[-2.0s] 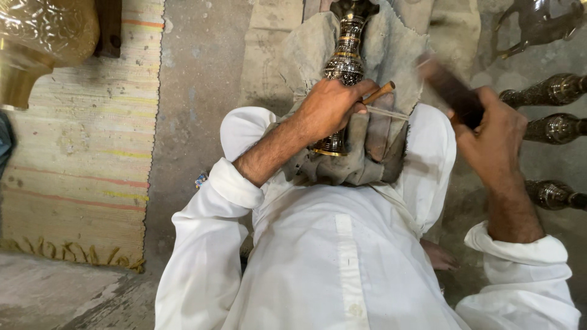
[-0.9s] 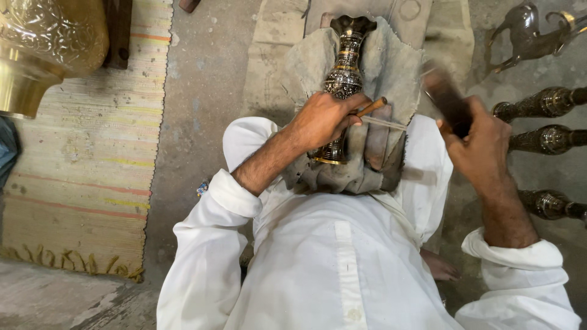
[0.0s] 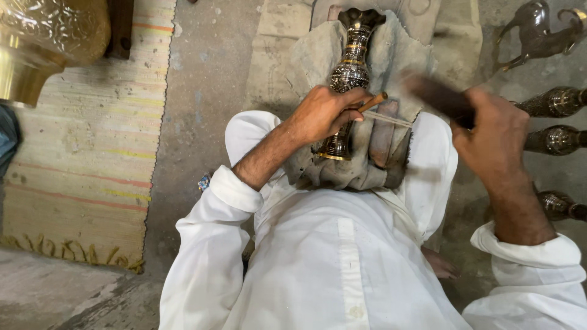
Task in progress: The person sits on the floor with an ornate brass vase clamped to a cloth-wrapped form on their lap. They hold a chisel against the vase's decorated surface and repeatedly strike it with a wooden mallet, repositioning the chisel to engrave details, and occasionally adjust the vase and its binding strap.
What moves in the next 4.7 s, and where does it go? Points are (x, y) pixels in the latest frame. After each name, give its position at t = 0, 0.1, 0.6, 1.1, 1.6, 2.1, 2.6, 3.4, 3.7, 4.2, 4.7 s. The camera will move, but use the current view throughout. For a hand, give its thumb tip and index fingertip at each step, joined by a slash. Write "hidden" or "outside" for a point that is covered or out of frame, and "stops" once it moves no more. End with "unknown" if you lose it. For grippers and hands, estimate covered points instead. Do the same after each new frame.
dark wooden mallet stick: (454, 104) (457, 110) (461, 93) (465, 93) (464, 87) (458, 76) (417, 102) (357, 155) (387, 138) (456, 104) (453, 97)
small orange-brown chisel: (370, 105) (366, 104) (363, 102) (356, 101) (348, 103) (342, 102) (299, 89) (304, 104) (337, 94) (372, 96) (373, 96)
left hand: (364, 118)/(368, 97) (364, 118)/(367, 95) (358, 118)/(360, 94) (351, 116)/(356, 92) (344, 115)/(350, 92) (338, 113)/(343, 90) (311, 99)/(305, 83) (314, 121)/(311, 103) (338, 114)/(337, 89) (368, 113)/(372, 89) (367, 113)/(370, 90)
right hand: (454, 118)/(466, 110) (451, 116)/(465, 109) (454, 102)/(473, 99) (453, 96)/(465, 91) (451, 90)/(456, 78) (452, 88)/(451, 65) (406, 120)/(419, 107) (353, 158)/(363, 152) (366, 157)/(380, 151) (431, 127)/(442, 116) (452, 113)/(468, 103)

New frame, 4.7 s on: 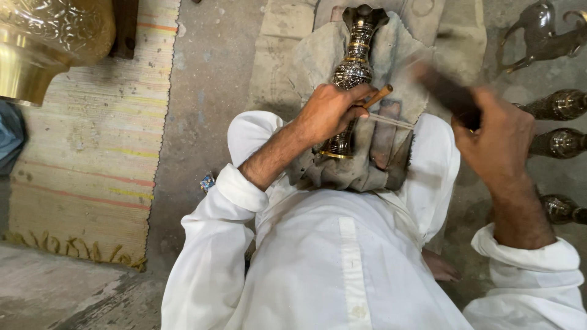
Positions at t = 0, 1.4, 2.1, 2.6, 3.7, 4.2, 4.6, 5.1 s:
dark wooden mallet stick: (456, 99) (457, 99) (464, 80) (459, 78) (425, 107) (445, 105) (455, 95) (460, 97)
small orange-brown chisel: (375, 97) (367, 100) (357, 99) (347, 100) (325, 89) (359, 108) stops
left hand: (369, 114)/(372, 91) (361, 115)/(366, 90) (352, 115)/(356, 90) (342, 112)/(349, 88) (331, 107)/(329, 86) (355, 122)/(361, 99) stops
right hand: (455, 115)/(471, 105) (464, 109)/(474, 95) (455, 95)/(466, 84) (454, 90)/(460, 73) (416, 133)/(426, 120) (435, 118)/(452, 112) (452, 103)/(459, 91) (457, 111)/(464, 92)

